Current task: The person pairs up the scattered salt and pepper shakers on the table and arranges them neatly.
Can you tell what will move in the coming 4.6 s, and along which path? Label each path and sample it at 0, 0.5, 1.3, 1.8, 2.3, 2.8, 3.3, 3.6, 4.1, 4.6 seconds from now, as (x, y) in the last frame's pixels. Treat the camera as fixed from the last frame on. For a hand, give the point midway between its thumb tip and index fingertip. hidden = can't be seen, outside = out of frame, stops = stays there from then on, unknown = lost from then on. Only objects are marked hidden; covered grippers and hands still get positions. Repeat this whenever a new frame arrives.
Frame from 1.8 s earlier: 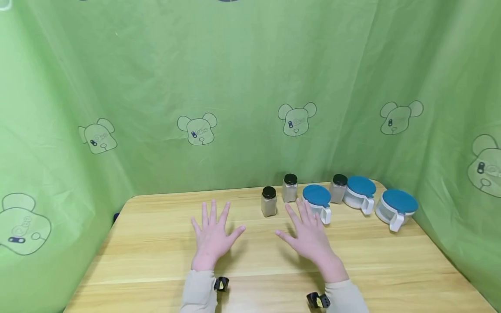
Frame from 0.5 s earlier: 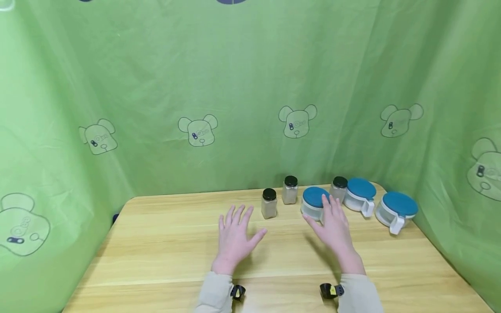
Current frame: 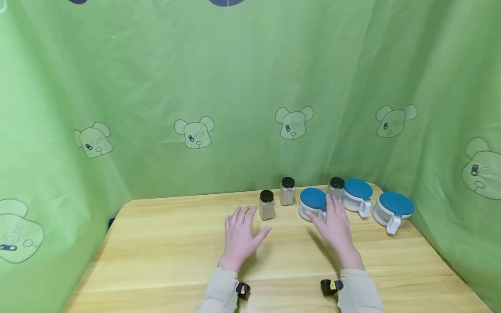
left hand: (275, 215) (279, 205) (280, 197) (279, 199) (281, 199) (280, 199) (279, 201) stops

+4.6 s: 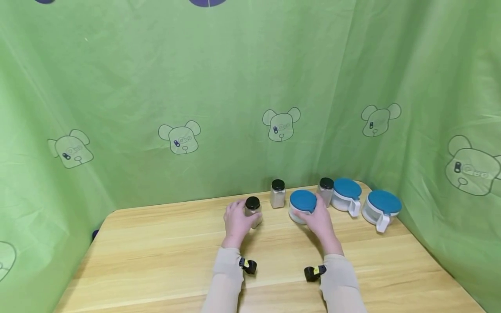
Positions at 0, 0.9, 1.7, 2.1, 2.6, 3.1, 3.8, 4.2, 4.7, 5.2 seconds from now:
glass shaker with black cap: (253, 211) (253, 213) (253, 212) (251, 212) (252, 213) (248, 214) (238, 220) (227, 222) (216, 224) (208, 228)
white seasoning pot with blue lid: (303, 207) (304, 209) (304, 205) (305, 204) (302, 202) (300, 201) (295, 200) (288, 202) (275, 206) (270, 208)
left hand: (266, 205) (266, 208) (266, 206) (263, 206) (266, 207) (263, 207) (251, 214) (241, 215) (231, 218) (223, 220)
right hand: (318, 200) (318, 202) (317, 198) (317, 197) (315, 195) (313, 194) (307, 194) (300, 196) (288, 199) (283, 201)

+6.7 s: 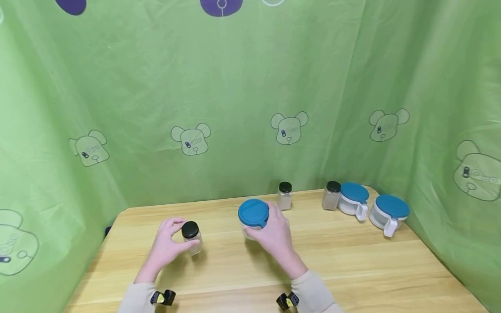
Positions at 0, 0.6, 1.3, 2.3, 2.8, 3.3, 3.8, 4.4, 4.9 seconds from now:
glass shaker with black cap: (192, 237) (185, 240) (174, 241) (161, 245) (157, 247) (153, 250) stops
white seasoning pot with blue lid: (254, 220) (241, 228) (222, 235) (203, 238) (194, 240) (188, 241) (184, 241) (180, 245) (180, 247)
left hand: (208, 232) (202, 234) (190, 234) (178, 238) (174, 240) (170, 243) stops
right hand: (265, 214) (253, 221) (235, 228) (217, 231) (209, 233) (202, 233) (198, 234) (195, 237) (193, 239)

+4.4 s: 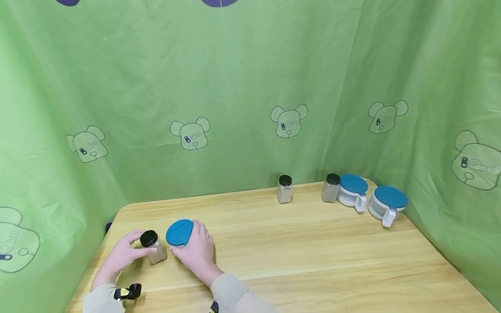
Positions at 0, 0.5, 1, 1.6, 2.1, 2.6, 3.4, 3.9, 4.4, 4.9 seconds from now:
left hand: (169, 240) (169, 239) (169, 238) (166, 236) (163, 237) (158, 233) (150, 215) (166, 213) (181, 215) (198, 219)
right hand: (196, 232) (195, 234) (195, 235) (195, 236) (191, 234) (193, 227) (199, 218) (209, 214) (222, 218) (241, 222)

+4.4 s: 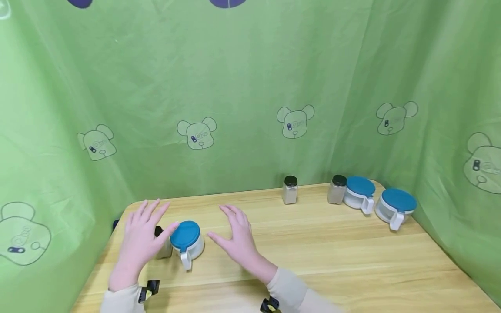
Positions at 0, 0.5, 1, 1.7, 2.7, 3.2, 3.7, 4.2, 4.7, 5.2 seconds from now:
left hand: (187, 213) (203, 218) (221, 224) (234, 229) (255, 221) (267, 214) (274, 207) (279, 202) (283, 194) (287, 189)
right hand: (227, 217) (246, 222) (268, 222) (296, 219) (323, 206) (337, 200) (354, 193) (375, 189) (395, 187) (403, 191)

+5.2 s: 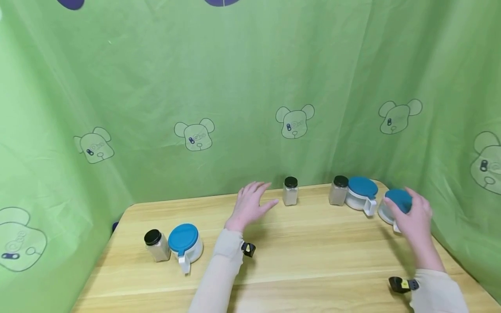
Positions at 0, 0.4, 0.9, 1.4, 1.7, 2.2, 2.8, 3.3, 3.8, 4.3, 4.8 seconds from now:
left hand: (286, 190) (287, 188) (292, 185) (295, 183) (296, 183) (301, 185) (303, 186) stops
right hand: (407, 192) (410, 195) (415, 197) (415, 199) unknown

